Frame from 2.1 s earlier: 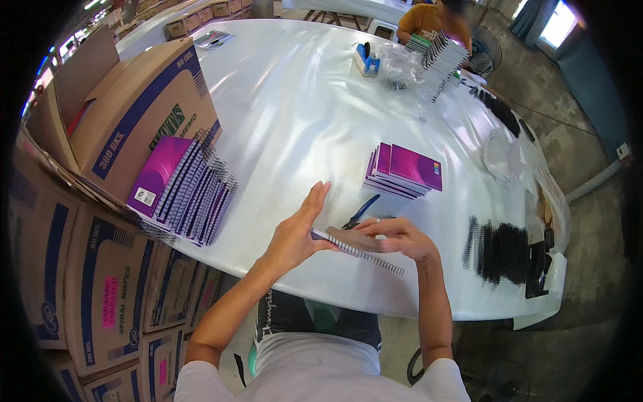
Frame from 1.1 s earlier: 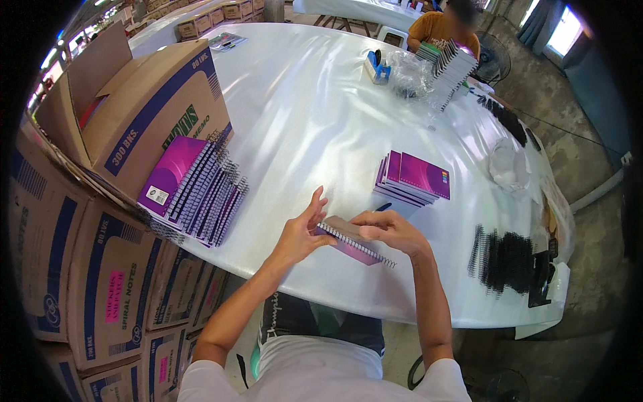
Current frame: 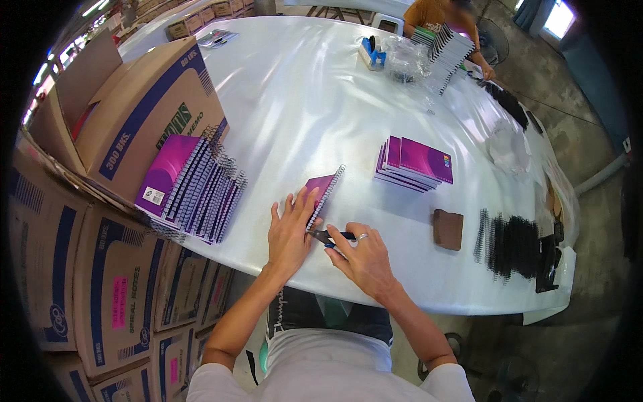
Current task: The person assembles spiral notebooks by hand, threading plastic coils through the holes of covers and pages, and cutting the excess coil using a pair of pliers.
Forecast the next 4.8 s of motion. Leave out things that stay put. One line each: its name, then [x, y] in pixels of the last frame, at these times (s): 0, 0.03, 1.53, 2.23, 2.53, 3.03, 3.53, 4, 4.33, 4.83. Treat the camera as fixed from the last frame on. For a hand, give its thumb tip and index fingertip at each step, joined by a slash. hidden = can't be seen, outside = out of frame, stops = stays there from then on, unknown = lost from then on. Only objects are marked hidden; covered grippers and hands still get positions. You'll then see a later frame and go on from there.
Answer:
blue-handled cutting pliers: [330, 237] [328, 237] [381, 219] stops
purple notebook: [318, 197] [318, 197] [176, 140] [165, 173] stops
purple notebook: [426, 161] [426, 161] [426, 161] [421, 158] [420, 175] [355, 232] [362, 252] [351, 251] stops
black spiral coil: [325, 198] [326, 198] [188, 108] [146, 167] [146, 167] hidden hidden hidden hidden hidden
black spiral coil: hidden hidden hidden hidden hidden hidden hidden [478, 232] [395, 247] [383, 253]
left hand: [318, 220]/[313, 190] [318, 220]/[314, 189] [107, 189]/[97, 145] [178, 233]/[157, 182] [299, 232]/[301, 186] [334, 231]/[341, 195] [361, 259]/[371, 225] [361, 258]/[372, 227] [364, 255]/[372, 222] [366, 254]/[375, 223]
right hand: [329, 253]/[330, 230] [329, 252]/[330, 229] [194, 139]/[183, 112] [436, 164]/[442, 169] [442, 178]/[445, 171] [367, 256]/[372, 238] [381, 253]/[382, 242] [484, 215]/[487, 217] [396, 253]/[396, 243] [385, 260]/[386, 252]

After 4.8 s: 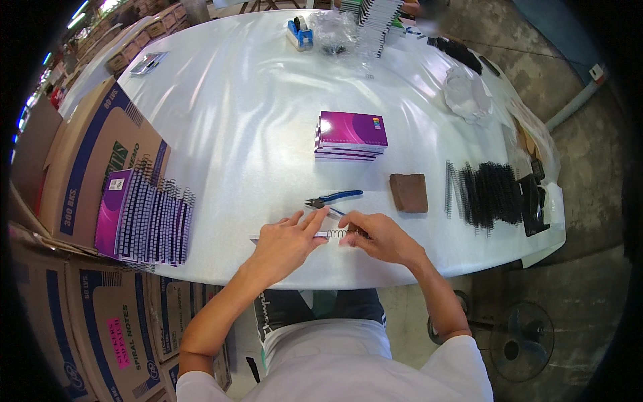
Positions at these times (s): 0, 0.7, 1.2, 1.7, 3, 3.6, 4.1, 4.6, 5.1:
blue-handled cutting pliers: [331, 201] [331, 201] [331, 201] [331, 201] [331, 201] [331, 201] [279, 242] [288, 235] [332, 202]
brown rubber pad: [409, 193] [410, 193] [331, 239] [315, 231] [286, 221] [412, 191] stops
purple notebook: [306, 235] [303, 255] [299, 248] [299, 243] [295, 238] [251, 209] [263, 204] [231, 201] [111, 208]
black spiral coil: [343, 234] [356, 266] [351, 255] [338, 245] [311, 235] [264, 200] [274, 203] [254, 200] [126, 210]
left hand: [323, 239]/[326, 206] [327, 273]/[342, 241] [315, 256]/[317, 205] [311, 250]/[311, 197] [297, 242]/[256, 181] [263, 223]/[256, 193] [272, 230]/[258, 198] [239, 231]/[233, 193] [143, 272]/[117, 200]
right hand: [345, 241]/[345, 233] [419, 215]/[408, 190] [350, 246]/[334, 236] [351, 237]/[333, 230] [307, 224]/[298, 216] [356, 206]/[350, 185] [293, 256]/[283, 233] [293, 243]/[287, 231] [366, 152]/[370, 140]

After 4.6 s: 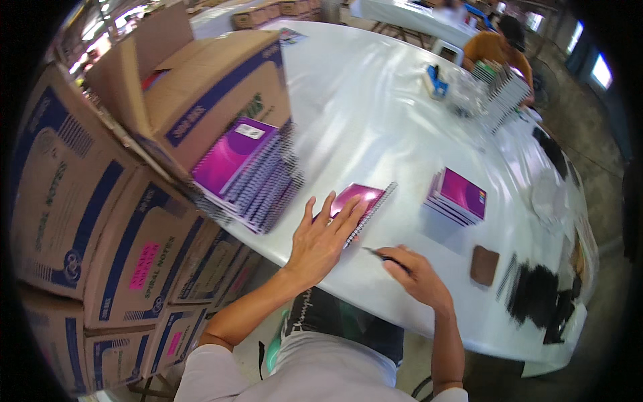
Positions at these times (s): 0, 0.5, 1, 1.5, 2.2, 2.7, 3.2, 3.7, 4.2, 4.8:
blue-handled cutting pliers: [387, 258] [433, 245] stops
brown rubber pad: [484, 265] [484, 265] [484, 265] [484, 265] [484, 265] [484, 265] [484, 265] [490, 265] [462, 275] [427, 262]
purple notebook: [354, 206] [237, 149] [233, 152] stops
purple notebook: [463, 193] [463, 193] [466, 196] [409, 234] [405, 267] [405, 263] [397, 262] [384, 281] [399, 270] [394, 265]
black spiral coil: [370, 215] [251, 160] stops
black spiral coil: hidden hidden hidden hidden hidden [432, 269] [423, 272] [417, 312] [434, 295] [417, 288]
left hand: [341, 234]/[359, 200] [244, 225]/[240, 144] [329, 238]/[347, 195] [404, 227]/[407, 207] [406, 275]/[418, 251] [410, 273]/[419, 251] [414, 275]/[427, 253] [395, 302]/[413, 291] [397, 285]/[423, 234] [394, 279]/[418, 231]
right hand: [384, 266]/[380, 254] [464, 217]/[471, 209] [483, 203]/[486, 208] [429, 260]/[432, 259] [482, 259]/[484, 251] [428, 274]/[428, 264] [427, 278]/[428, 268] [473, 276]/[475, 258] [438, 283]/[418, 265] [422, 272]/[408, 259]

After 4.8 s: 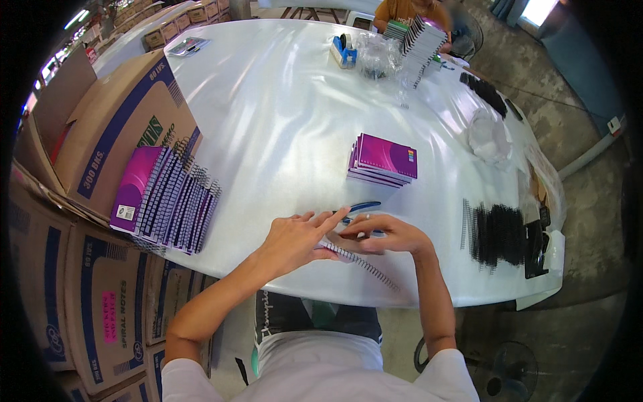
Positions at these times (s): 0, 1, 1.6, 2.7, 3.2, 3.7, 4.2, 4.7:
blue-handled cutting pliers: [360, 209] [360, 209] hidden [352, 209] [309, 242] [359, 219] [369, 222] [369, 222]
brown rubber pad: [350, 241] [327, 233] [330, 226] [428, 223] stops
purple notebook: [330, 247] [321, 244] [327, 247] [298, 202] [294, 200] [143, 153] [149, 159] [132, 184]
black spiral coil: [362, 264] [334, 250] [329, 244] [301, 202] [302, 201] [151, 154] [127, 188] [101, 187]
left hand: [335, 261]/[346, 206] [315, 251]/[298, 182] [312, 244]/[295, 187] [296, 225]/[289, 193] [295, 223]/[291, 190] [146, 189]/[142, 143] [135, 207]/[118, 149] [154, 234]/[140, 205]
right hand: [360, 248]/[345, 236] [340, 235]/[326, 228] [337, 214]/[327, 222] [353, 227]/[353, 206] [315, 259]/[310, 238] [365, 225]/[363, 210] [171, 146]/[169, 116] [175, 210]/[149, 202]

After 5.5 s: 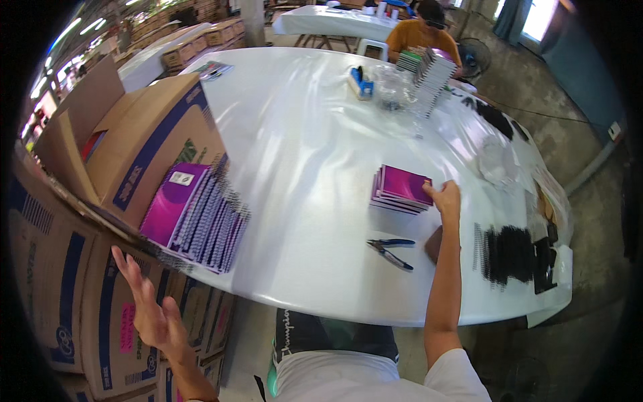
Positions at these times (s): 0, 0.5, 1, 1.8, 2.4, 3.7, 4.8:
brown rubber pad: [434, 244] [434, 244] [434, 244] [434, 244] [434, 244] [395, 271] [366, 260]
purple notebook: [407, 185] [382, 210] [362, 269] [366, 260] [364, 261] [359, 277] [335, 265]
black spiral coil: hidden hidden [471, 233] [396, 261] [389, 263] [393, 288] [373, 277]
left hand: [170, 296]/[153, 268] [358, 229]/[322, 190] [360, 275]/[373, 247] [372, 268]/[370, 246] [369, 266]/[370, 247] [362, 289]/[371, 240] [342, 274]/[320, 217]
right hand: [430, 184]/[442, 184] [394, 233]/[398, 228] [473, 228]/[479, 232] [392, 265]/[389, 256] [391, 268]/[384, 260] [413, 279]/[386, 271] [383, 269]/[363, 259]

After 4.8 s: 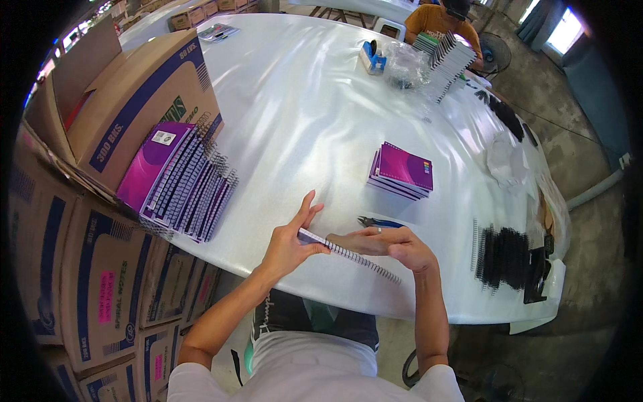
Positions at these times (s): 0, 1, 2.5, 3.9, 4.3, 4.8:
blue-handled cutting pliers: [378, 223] [378, 223] [361, 227] hidden [384, 239] [384, 239]
brown rubber pad: [358, 243] [351, 222] [444, 241] stops
purple notebook: [323, 244] [346, 243] [267, 168] [149, 157] stops
purple notebook: [406, 167] [406, 167] [406, 167] [350, 232] [344, 262] [343, 256]
black spiral coil: [364, 262] [351, 243] [294, 173] [164, 160] stops
left hand: [330, 255]/[312, 190] [331, 236]/[321, 190] [235, 206]/[270, 161] [329, 233]/[342, 195] [350, 265]/[361, 220] [353, 264]/[363, 237]
right hand: [375, 255]/[354, 242] [367, 235]/[353, 219] [363, 242]/[355, 225] [377, 250]/[384, 231] [341, 266]/[346, 255] [473, 230]/[479, 229]

